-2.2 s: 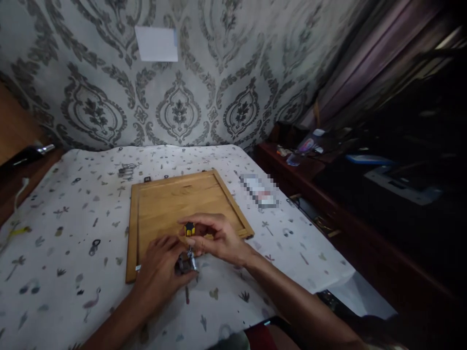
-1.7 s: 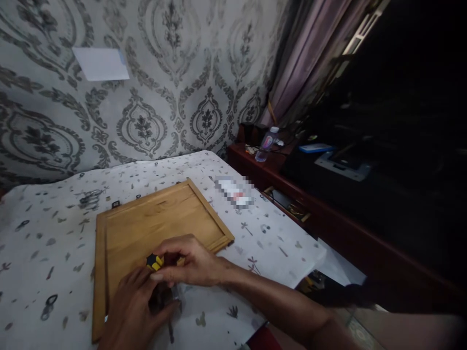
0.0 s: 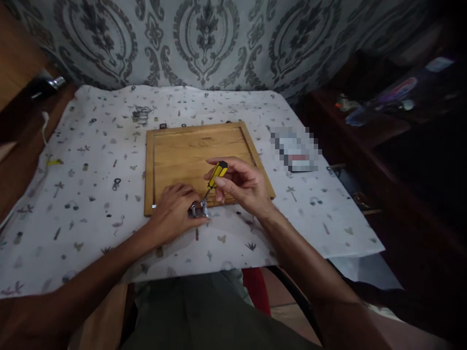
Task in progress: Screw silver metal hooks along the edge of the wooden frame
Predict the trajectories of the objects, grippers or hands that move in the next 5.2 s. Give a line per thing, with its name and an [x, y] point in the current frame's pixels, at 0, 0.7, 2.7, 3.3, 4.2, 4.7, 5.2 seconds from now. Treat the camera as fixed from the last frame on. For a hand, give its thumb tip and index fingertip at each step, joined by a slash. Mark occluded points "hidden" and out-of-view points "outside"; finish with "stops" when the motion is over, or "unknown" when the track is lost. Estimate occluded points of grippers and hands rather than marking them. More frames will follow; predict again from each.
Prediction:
yellow and black screwdriver: [215, 178] [218, 178] [199, 174] stops
right hand: [213, 182]/[208, 171] [217, 178]/[222, 173] unknown

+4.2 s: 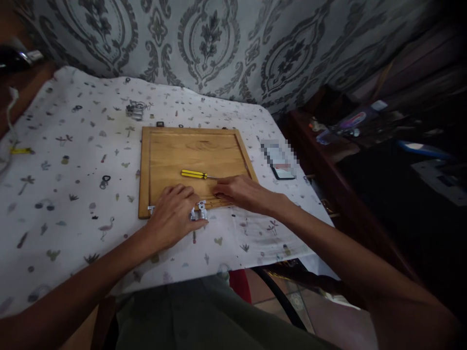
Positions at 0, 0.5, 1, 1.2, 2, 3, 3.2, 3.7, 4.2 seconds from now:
right hand: [219, 193]/[220, 200] [220, 194]/[218, 200] [210, 200]/[206, 200] [207, 203]/[204, 203] [204, 208]/[200, 208] stops

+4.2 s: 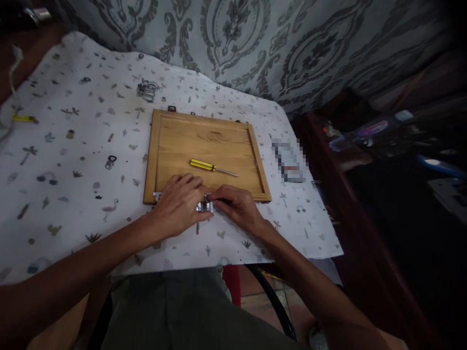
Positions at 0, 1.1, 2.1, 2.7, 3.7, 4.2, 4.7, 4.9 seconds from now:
yellow and black screwdriver: [210, 167] [210, 167] [259, 176] [254, 183] [249, 188] [249, 189] [244, 189] [244, 185]
right hand: [211, 200]/[207, 202] [214, 200]/[210, 199] [259, 177]/[267, 168] [245, 188]/[254, 174] [238, 193]/[251, 179] [241, 193]/[253, 180] [234, 195]/[249, 182] [230, 189]/[247, 183]

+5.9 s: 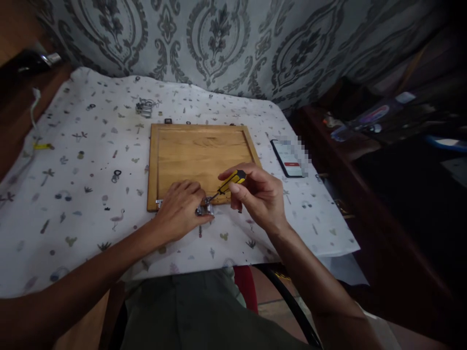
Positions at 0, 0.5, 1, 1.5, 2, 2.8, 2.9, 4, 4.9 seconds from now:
right hand: [227, 183]/[225, 178] [234, 182]/[227, 168] [238, 176]/[229, 161] [238, 178]/[231, 164] [238, 180]/[227, 166] [225, 194]/[231, 185] [229, 194]/[227, 177] [228, 190]/[235, 185] [231, 179]/[248, 180]

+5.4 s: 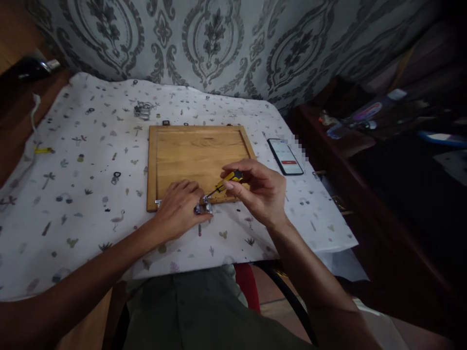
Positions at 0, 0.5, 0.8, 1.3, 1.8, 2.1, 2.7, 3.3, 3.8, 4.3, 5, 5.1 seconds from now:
yellow and black screwdriver: [224, 182] [224, 184] [222, 183] [222, 184] [222, 184] [234, 184] [231, 186] stops
right hand: [220, 182]/[222, 171] [217, 185]/[230, 178] [225, 182]/[221, 169] [219, 184]/[218, 169] [220, 182]/[222, 174] [237, 180]/[239, 171] [231, 182]/[232, 174] [218, 184]/[231, 179] [225, 189]/[226, 179] [222, 191]/[223, 181] [217, 191]/[226, 181] [220, 193]/[222, 178]

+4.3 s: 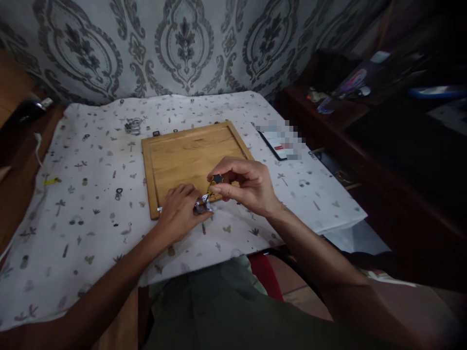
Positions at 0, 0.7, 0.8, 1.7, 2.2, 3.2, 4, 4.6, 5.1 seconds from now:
yellow and black screwdriver: [214, 184] [218, 182] [216, 181] [215, 184] [216, 183] [214, 184] [223, 175] [217, 179] [211, 180]
right hand: [208, 190]/[210, 180] [205, 191]/[214, 180] [208, 192]/[209, 178] [204, 197]/[212, 189] [208, 195]/[209, 186] [207, 195]/[211, 187] [218, 171]/[221, 172] [208, 177]/[216, 178] [211, 181]/[205, 174]

